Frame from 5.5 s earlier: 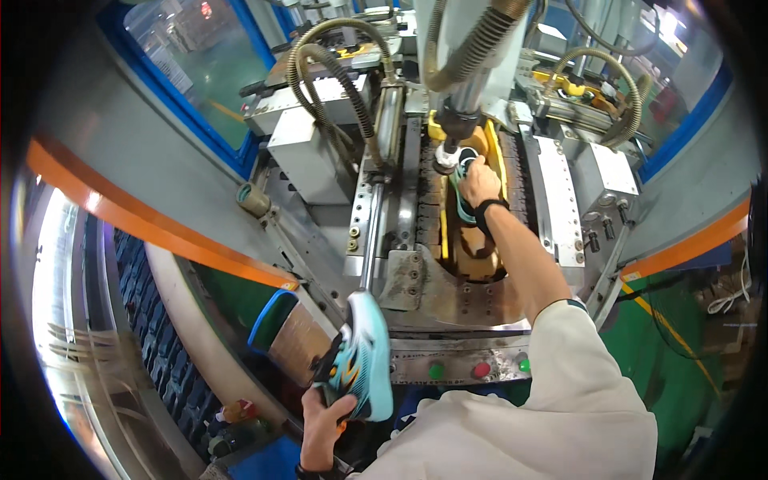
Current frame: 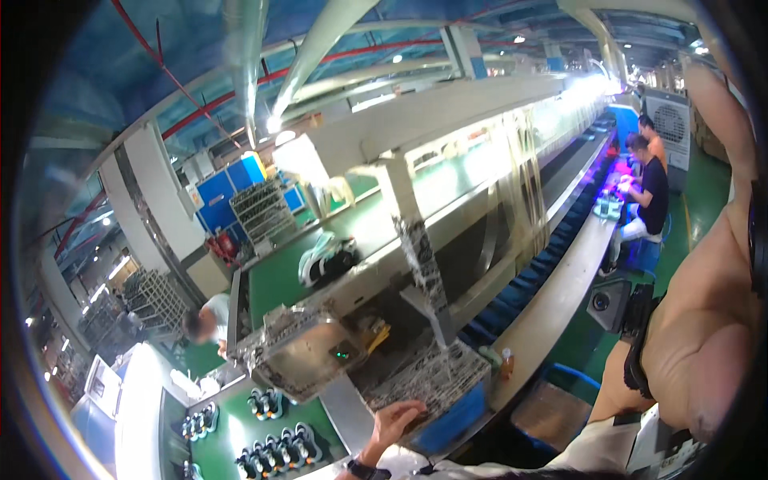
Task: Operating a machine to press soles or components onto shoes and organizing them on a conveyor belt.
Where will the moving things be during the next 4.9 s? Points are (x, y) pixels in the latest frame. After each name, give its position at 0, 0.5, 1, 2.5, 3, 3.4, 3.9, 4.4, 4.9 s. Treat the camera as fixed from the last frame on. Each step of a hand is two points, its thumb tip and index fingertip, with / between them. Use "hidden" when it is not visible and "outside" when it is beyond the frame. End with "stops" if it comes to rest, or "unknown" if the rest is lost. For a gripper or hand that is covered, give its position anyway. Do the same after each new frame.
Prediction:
turquoise and black sneaker: (328, 260) (328, 260) (328, 260) (411, 386) (402, 376) (409, 385) outside hidden hidden
left hand: (415, 410)/(420, 405) (412, 404)/(417, 399) (279, 318)/(270, 300) (408, 395)/(402, 369) (412, 397)/(409, 374) (406, 393)/(404, 373) outside/(518, 466) unknown

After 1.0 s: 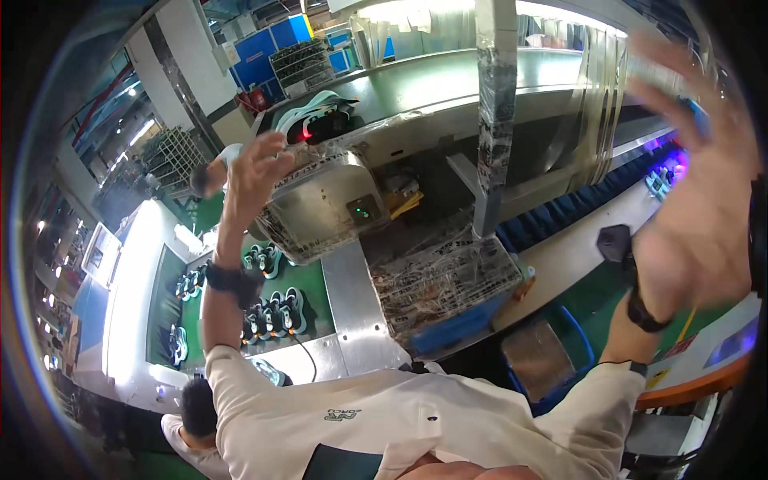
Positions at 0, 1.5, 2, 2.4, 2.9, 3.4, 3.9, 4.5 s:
turquoise and black sneaker: hidden outside outside outside outside outside outside (549, 479)
turquoise and black sneaker: (314, 119) (448, 279) (442, 268) (443, 266) (506, 472) hidden hidden outside
left hand: (291, 159)/(285, 138) (422, 287)/(424, 253) (427, 291)/(431, 262) (421, 284)/(425, 259) (479, 442)/(512, 416) outside outside outside/(536, 469)

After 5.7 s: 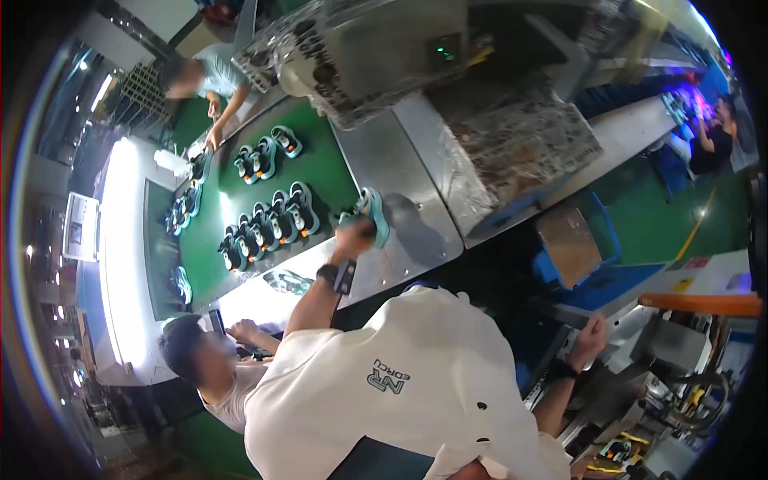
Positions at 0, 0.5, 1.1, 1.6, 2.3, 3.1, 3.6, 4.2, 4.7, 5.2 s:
turquoise and black sneaker: (366, 217) (325, 197) stops
turquoise and black sneaker: hidden hidden outside outside outside outside (562, 129) (544, 139) (536, 129) (636, 261)
left hand: (370, 223)/(368, 227) (356, 185)/(355, 182) (514, 136)/(514, 96) outside outside outside (486, 59)/(479, 49) (515, 132)/(509, 97) (518, 135)/(506, 95) (615, 252)/(621, 226)
right hand: (592, 321)/(595, 319) (522, 148)/(517, 139) (556, 131)/(559, 135) (558, 131)/(566, 125) (557, 127)/(569, 124) (555, 128)/(561, 126) (563, 181)/(588, 113) (553, 181)/(574, 132) (542, 140)/(558, 112) (622, 281)/(648, 268)

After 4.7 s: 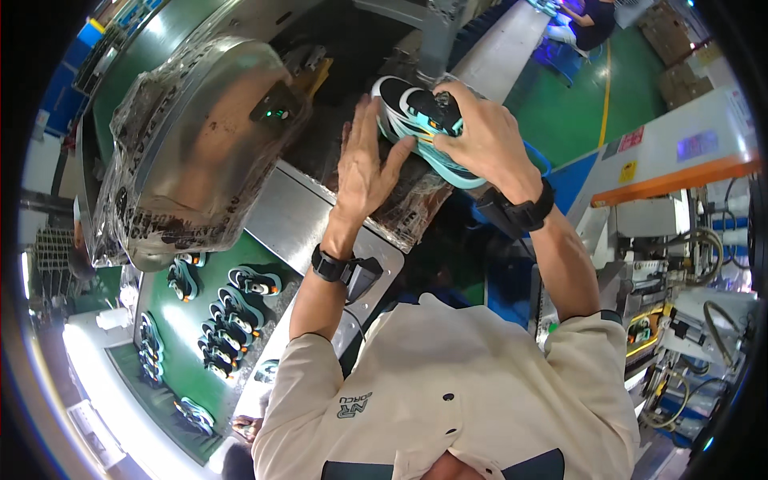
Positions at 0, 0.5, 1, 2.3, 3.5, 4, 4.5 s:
turquoise and black sneaker: (640, 330) (640, 330) (640, 330) (582, 269) (558, 307) (512, 317) (331, 293)
turquoise and black sneaker: (430, 130) (594, 224) (639, 379) (642, 326) (647, 337) (647, 337) hidden
left hand: (410, 143)/(377, 102) (570, 227)/(564, 188) (639, 342)/(636, 326) (567, 277)/(560, 261) (547, 310)/(538, 301) (499, 331)/(492, 316) (334, 296)/(334, 294)
right hand: (441, 137)/(446, 95) (584, 241)/(605, 212) (626, 385)/(634, 383) (639, 319)/(645, 329) (718, 341)/(724, 343) unknown

